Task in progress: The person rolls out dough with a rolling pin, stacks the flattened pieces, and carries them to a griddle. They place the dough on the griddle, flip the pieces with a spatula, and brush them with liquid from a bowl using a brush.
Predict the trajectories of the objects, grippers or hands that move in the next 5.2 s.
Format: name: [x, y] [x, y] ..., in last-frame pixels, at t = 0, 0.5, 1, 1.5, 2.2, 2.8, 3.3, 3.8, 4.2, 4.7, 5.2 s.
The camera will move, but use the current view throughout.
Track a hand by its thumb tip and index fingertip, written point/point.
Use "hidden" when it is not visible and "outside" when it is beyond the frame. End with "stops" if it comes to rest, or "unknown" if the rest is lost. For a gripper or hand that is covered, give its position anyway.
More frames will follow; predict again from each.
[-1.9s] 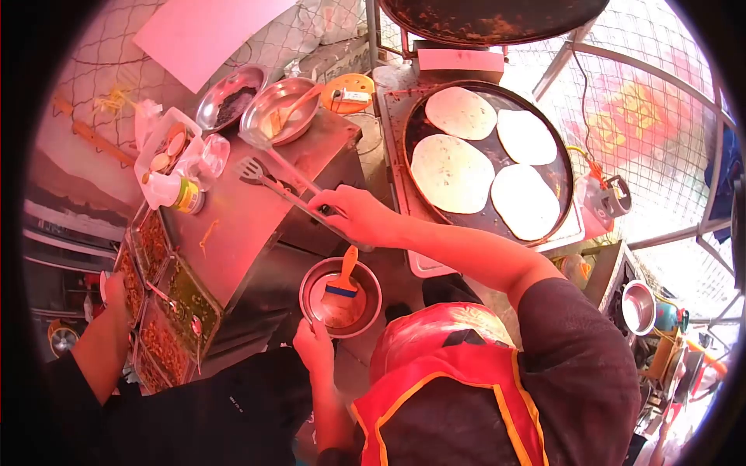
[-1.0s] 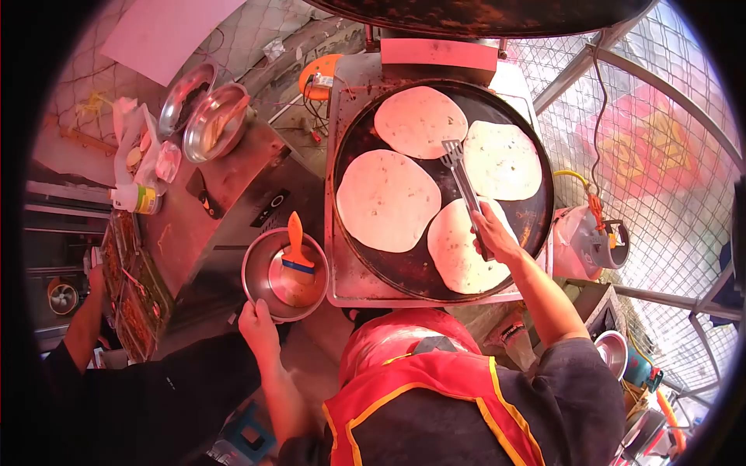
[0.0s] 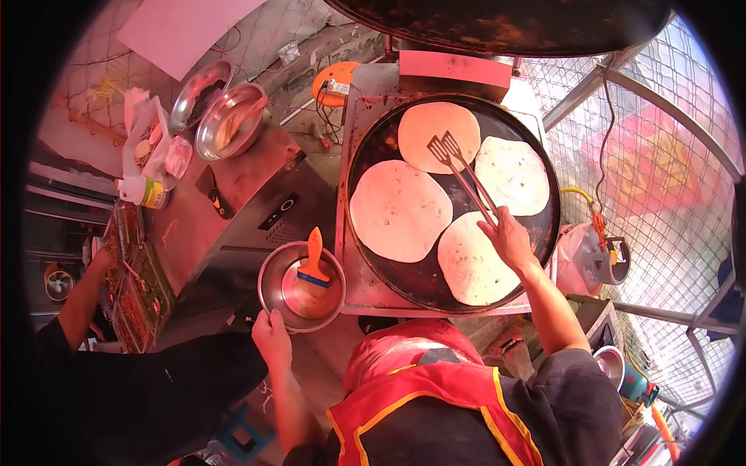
metal spatula tongs: [464, 177] [541, 232] [527, 180] [568, 270] [527, 239] [540, 314] [540, 287] [558, 258] [467, 212] [429, 212] [494, 241]
small steel oil bowl: [302, 287] [327, 265] [343, 258] [348, 256] [347, 277] [334, 320] [337, 290] [347, 261] [309, 287] [280, 287] [280, 290]
orange and blue basting brush: [312, 270] [344, 247] [360, 242] [367, 242] [366, 263] [352, 309] [356, 278] [366, 247] [324, 270] [294, 272] [293, 275]
round flatbread: [513, 176] [509, 176] [529, 162] [512, 176] stops
round flatbread: [480, 259] [480, 259] [480, 259] [480, 259] [499, 237] [476, 260] stops
large round flatbread: [400, 211] [400, 211] [400, 211] [400, 211] [400, 211] [400, 211] [400, 211] [400, 211] [400, 211] [421, 185] [402, 214]
left hand: [273, 310]/[278, 317] [294, 284]/[300, 292] [308, 278]/[311, 293] [312, 274]/[313, 289] [310, 297]/[314, 309] [298, 333]/[303, 341] [302, 307]/[306, 317] [310, 279]/[317, 291] [277, 309]/[286, 316] [250, 306]/[258, 313] [249, 307]/[258, 313]
right hand: [487, 222]/[498, 220] [546, 239]/[534, 251] [536, 219]/[546, 219] [580, 295]/[576, 306] [556, 273]/[553, 268] [549, 344]/[551, 339] [553, 309]/[549, 316] [577, 285]/[580, 300] [494, 226]/[491, 236] [457, 256]/[463, 236] [510, 275]/[513, 277]

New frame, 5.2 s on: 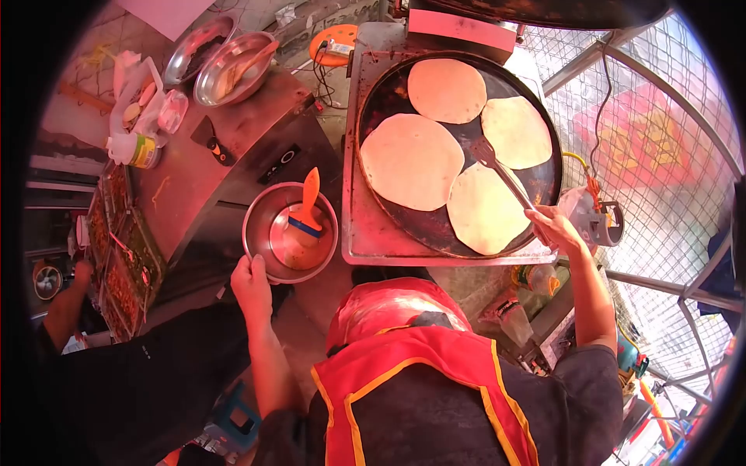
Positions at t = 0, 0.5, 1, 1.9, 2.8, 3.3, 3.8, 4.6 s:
metal spatula tongs: [508, 183] [482, 156] [374, 135] [184, 155] stops
small steel oil bowl: [290, 233] [306, 235] [282, 260] [258, 214] [302, 176] [320, 174] [396, 124] [371, 117]
orange and blue basting brush: [305, 216] [322, 214] [289, 242] [247, 225] [444, 121] [474, 132] [477, 99] [472, 54]
left hand: [255, 255]/[265, 261] [275, 261]/[285, 269] [254, 287]/[261, 297] [234, 233]/[235, 234] [273, 195]/[275, 207] [290, 198]/[292, 210] [364, 137]/[357, 142] [341, 134]/[338, 126]
right hand: [526, 215]/[526, 220] [506, 174]/[513, 185] [421, 170]/[416, 152] [250, 224]/[244, 212] [440, 120]/[441, 120] [467, 134]/[468, 135] [478, 105]/[475, 102] [465, 55]/[466, 53]

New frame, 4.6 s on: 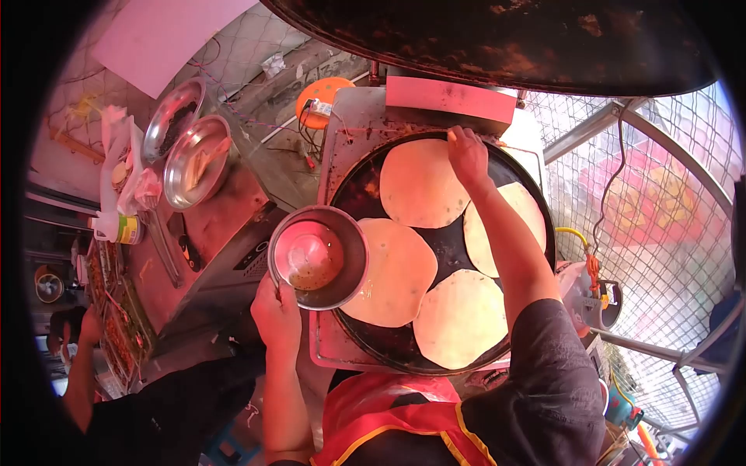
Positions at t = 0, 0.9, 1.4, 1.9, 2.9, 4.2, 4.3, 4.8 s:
small steel oil bowl: [318, 257] [386, 255] [417, 261] [441, 264] [364, 280] [368, 273] [377, 274] [314, 339]
orange and blue basting brush: [457, 140] [522, 222] [525, 245] [551, 261] [436, 327] [493, 205] [496, 235] [333, 332]
left hand: [283, 284]/[282, 270] [343, 272]/[342, 265] [374, 273]/[370, 272] [401, 269]/[393, 269] [320, 285]/[316, 284] [328, 291]/[327, 286] [335, 292]/[333, 290] [285, 360]/[288, 358]
right hand: [448, 143]/[450, 140] [524, 219]/[522, 218] [526, 240]/[524, 241] [545, 264]/[544, 262] [441, 341]/[439, 330] [491, 216]/[493, 207] [495, 243]/[497, 235] unknown

